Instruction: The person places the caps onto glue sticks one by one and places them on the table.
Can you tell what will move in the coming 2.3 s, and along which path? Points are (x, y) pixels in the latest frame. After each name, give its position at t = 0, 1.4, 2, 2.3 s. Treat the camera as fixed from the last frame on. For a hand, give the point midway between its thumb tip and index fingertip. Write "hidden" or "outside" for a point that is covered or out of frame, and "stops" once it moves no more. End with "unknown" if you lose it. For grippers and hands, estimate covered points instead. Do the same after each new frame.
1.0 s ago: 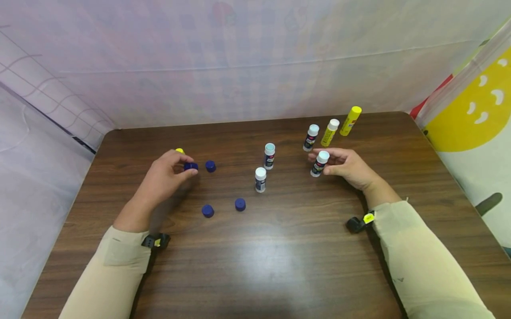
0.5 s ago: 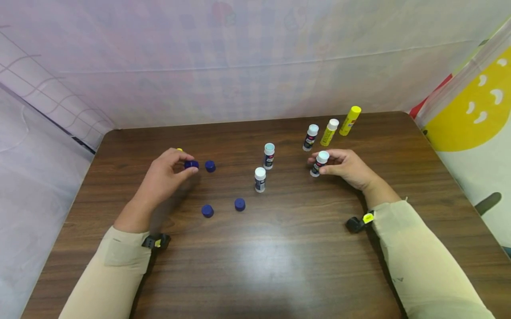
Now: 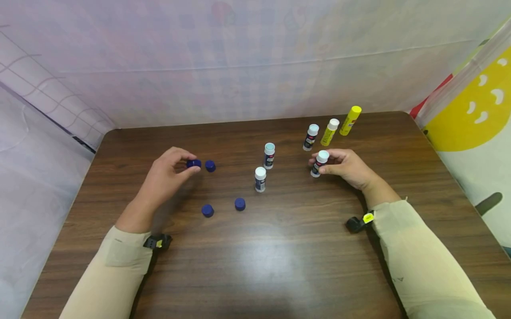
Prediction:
dark blue glue cap: (194, 164) (210, 150) (219, 143) (227, 142)
dark blue glue stick: (319, 164) (316, 157) (305, 151) (298, 146)
left hand: (206, 165) (222, 151) (232, 145) (238, 144)
right hand: (321, 164) (315, 154) (307, 148) (300, 144)

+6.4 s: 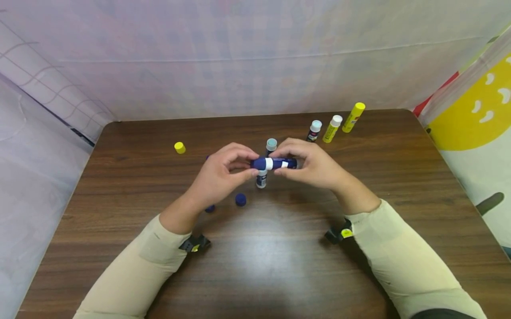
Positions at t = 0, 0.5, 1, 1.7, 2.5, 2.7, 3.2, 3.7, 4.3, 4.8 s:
dark blue glue cap: (259, 164) (259, 164) (260, 166) (261, 166) (260, 166) (261, 165) (263, 159) (266, 155) stops
left hand: (266, 166) (266, 167) (267, 168) (267, 167) (267, 166) (268, 166) (271, 159) (273, 155) (267, 155) (260, 151)

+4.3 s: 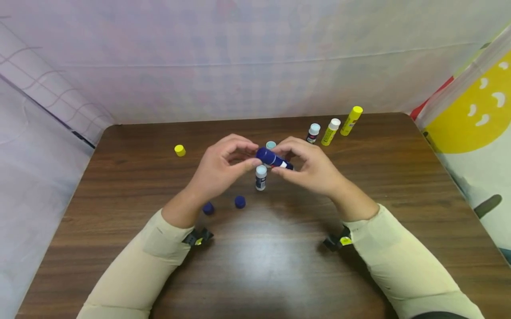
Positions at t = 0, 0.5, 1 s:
left hand: (266, 157) (260, 152) (253, 145)

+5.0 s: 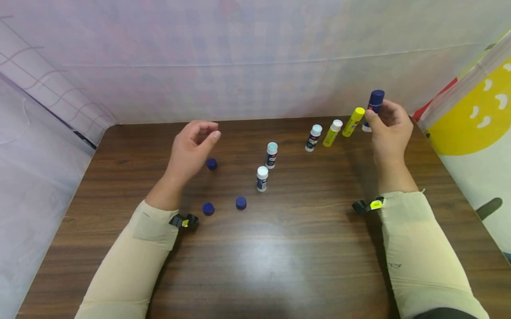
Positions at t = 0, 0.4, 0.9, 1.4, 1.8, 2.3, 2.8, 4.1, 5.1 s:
dark blue glue cap: (377, 97) (381, 100) (382, 104) (381, 107) (380, 109) (373, 113) stops
dark blue glue stick: (370, 116) (373, 118) (373, 120) (372, 123) (370, 124) (364, 127) (362, 127) stops
left hand: (227, 130) (221, 129) (215, 128) (211, 128) (207, 129) (203, 129) (200, 129) (190, 137) (190, 146)
right hand: (375, 107) (378, 109) (379, 112) (378, 115) (377, 116) (370, 120) (369, 121) stops

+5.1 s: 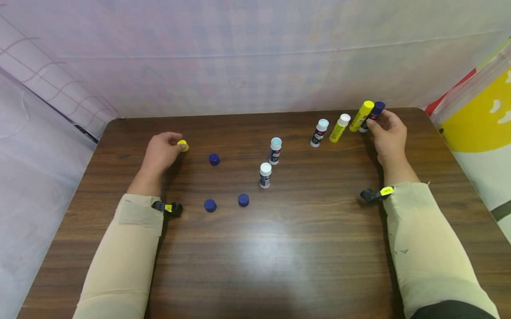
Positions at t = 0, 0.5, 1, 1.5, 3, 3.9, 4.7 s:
yellow glue cap: (183, 145) (183, 144) (182, 144) (183, 143) (188, 140) (191, 138) (193, 137)
left hand: (192, 141) (193, 142) (193, 143) (193, 142) (198, 138) (201, 137) (204, 136)
right hand: (375, 116) (374, 116) (375, 116) (381, 113) (391, 109) (363, 113) (345, 124)

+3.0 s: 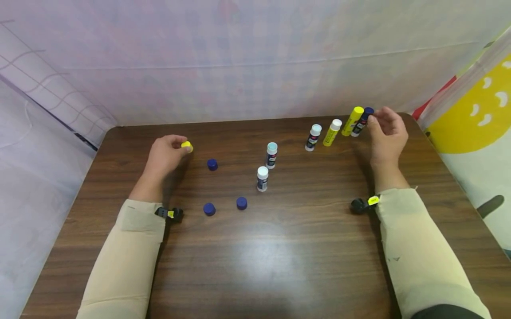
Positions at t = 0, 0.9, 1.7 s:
right hand: (379, 113) (353, 118) (337, 128)

